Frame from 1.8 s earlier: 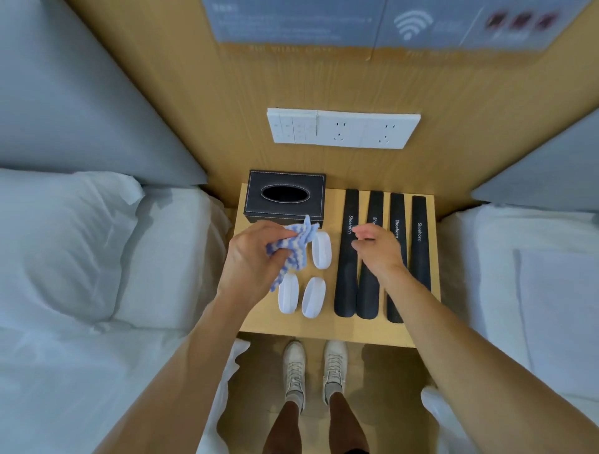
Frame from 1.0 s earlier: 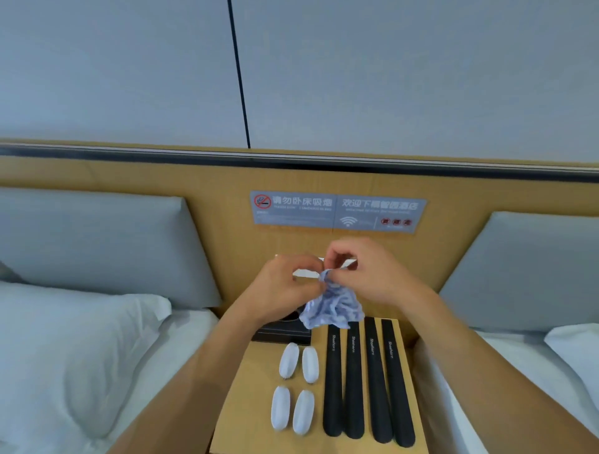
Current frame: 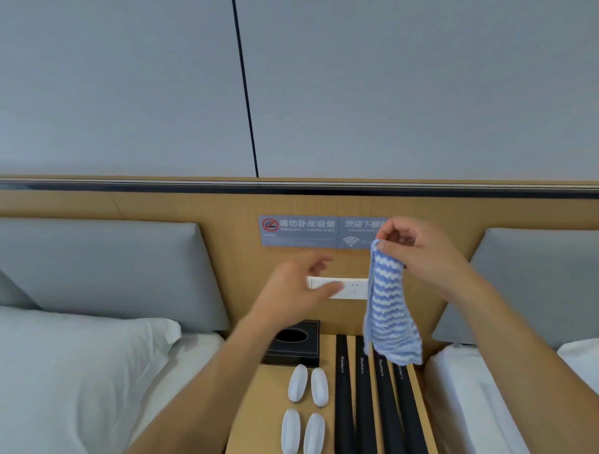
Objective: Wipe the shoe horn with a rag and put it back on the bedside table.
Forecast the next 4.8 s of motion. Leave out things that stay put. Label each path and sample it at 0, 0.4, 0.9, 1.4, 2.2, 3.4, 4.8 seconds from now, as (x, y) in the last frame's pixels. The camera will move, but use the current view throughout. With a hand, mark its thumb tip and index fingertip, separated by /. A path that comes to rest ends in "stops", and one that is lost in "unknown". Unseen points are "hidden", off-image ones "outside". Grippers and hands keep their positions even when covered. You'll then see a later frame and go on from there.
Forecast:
blue and white striped rag: (390, 307) (378, 313) (349, 280) (336, 269) (341, 276) (325, 293) (329, 288)
left hand: (337, 283)/(333, 262) (345, 282)/(343, 295) (290, 257)/(293, 262) (294, 222)/(295, 227) (337, 236)/(344, 221) (304, 264)/(305, 262) (305, 283)/(306, 266)
right hand: (377, 244)/(378, 247) (384, 246)/(383, 249) (428, 245)/(432, 247) (377, 219)/(381, 226) (347, 232)/(341, 220) (350, 269)/(345, 262) (345, 288)/(340, 266)

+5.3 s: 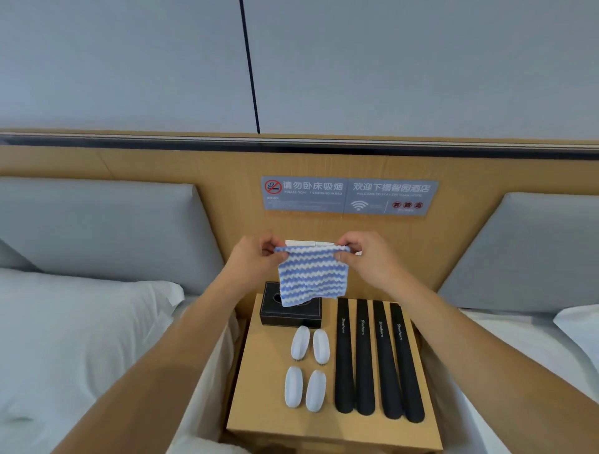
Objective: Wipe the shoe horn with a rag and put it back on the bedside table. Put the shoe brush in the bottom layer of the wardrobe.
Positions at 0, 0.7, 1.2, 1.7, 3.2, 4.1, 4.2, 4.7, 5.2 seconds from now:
blue and white striped rag: (313, 273) (255, 359) (261, 342) (268, 338) (279, 331) hidden hidden hidden hidden
white oval shoe brush: (293, 387) (293, 387) (293, 387) (293, 387) (365, 275) outside outside hidden hidden
white oval shoe brush: (315, 390) (315, 390) (315, 390) (315, 390) (409, 293) outside outside hidden hidden
left hand: (286, 254)/(284, 254) (241, 350)/(240, 349) (256, 330)/(255, 329) (275, 355)/(277, 334) (366, 273)/(367, 269) outside outside unknown
right hand: (332, 254)/(331, 252) (278, 353)/(279, 349) (279, 334)/(283, 331) (301, 329)/(300, 325) (410, 288)/(410, 281) outside outside unknown

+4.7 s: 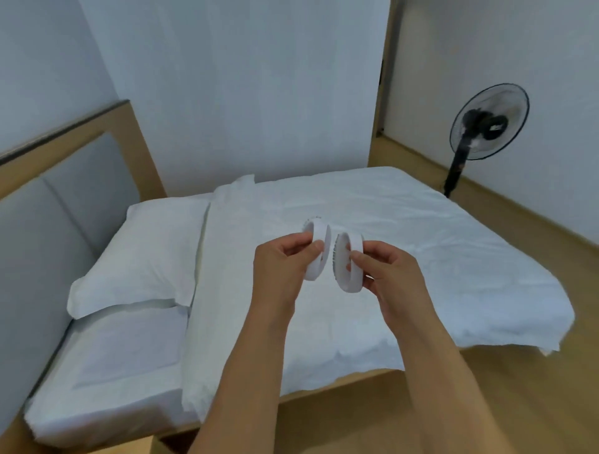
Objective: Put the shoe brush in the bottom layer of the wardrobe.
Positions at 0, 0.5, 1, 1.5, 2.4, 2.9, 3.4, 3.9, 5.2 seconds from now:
white oval shoe brush: (315, 249) (520, 254) outside outside outside outside outside outside (557, 93)
white oval shoe brush: (348, 261) (559, 277) outside outside outside outside outside outside (566, 94)
left hand: (321, 245)/(321, 234) (541, 247)/(540, 235) outside outside outside outside outside outside (562, 87)/(561, 85)
right hand: (354, 257)/(348, 252) (580, 272)/(573, 262) outside outside outside outside outside outside (573, 90)/(570, 87)

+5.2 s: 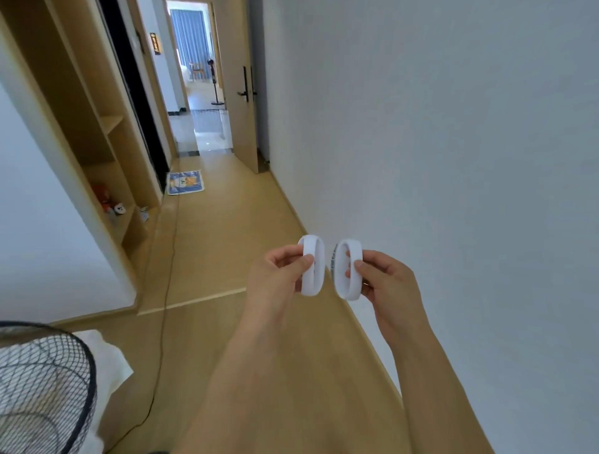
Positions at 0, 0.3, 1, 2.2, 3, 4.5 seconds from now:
white oval shoe brush: (312, 265) (269, 208) (237, 150) (196, 102) (156, 92) (59, 100)
white oval shoe brush: (347, 269) (296, 213) (253, 153) (203, 104) (163, 94) (65, 96)
left hand: (310, 258)/(309, 248) (268, 202)/(265, 196) (235, 145)/(233, 142) (195, 99)/(193, 97) (156, 90)/(153, 86) (59, 95)/(53, 96)
right hand: (357, 266)/(348, 254) (301, 205)/(295, 199) (254, 147)/(252, 143) (204, 103)/(201, 99) (164, 94)/(162, 90) (61, 96)/(56, 96)

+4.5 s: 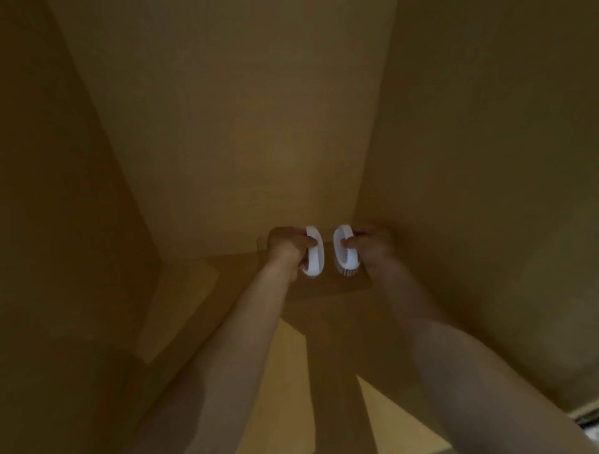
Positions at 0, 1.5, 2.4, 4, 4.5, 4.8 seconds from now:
white oval shoe brush: (314, 251) (304, 249) (311, 257) (325, 244) stops
left hand: (315, 245)/(310, 237) (350, 254)/(342, 227) (313, 269)/(310, 234) (307, 256)/(295, 230) (259, 265)/(239, 226) (246, 343)/(198, 299)
right hand: (340, 243)/(346, 231) (355, 281)/(350, 266) (348, 283)/(347, 270) (343, 277)/(341, 272) (299, 268)/(296, 245) (274, 338)/(268, 295)

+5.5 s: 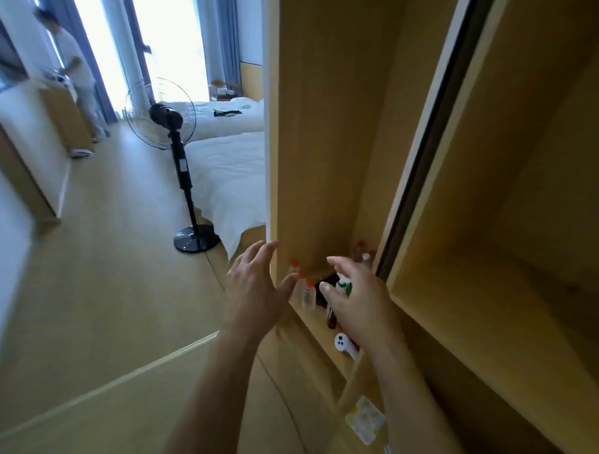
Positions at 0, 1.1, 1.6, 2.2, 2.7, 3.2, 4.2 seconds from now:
left hand: (297, 275)/(279, 240) outside (9, 154)/outside (21, 116)/(17, 112) (24, 112)/(20, 109) (40, 97)/(35, 93) (83, 87)/(83, 85)
right hand: (318, 277)/(325, 251) (15, 204)/(21, 193) (42, 159)/(48, 156) (40, 128)/(47, 126) (39, 120)/(46, 118) (55, 102)/(60, 102) (92, 93)/(98, 93)

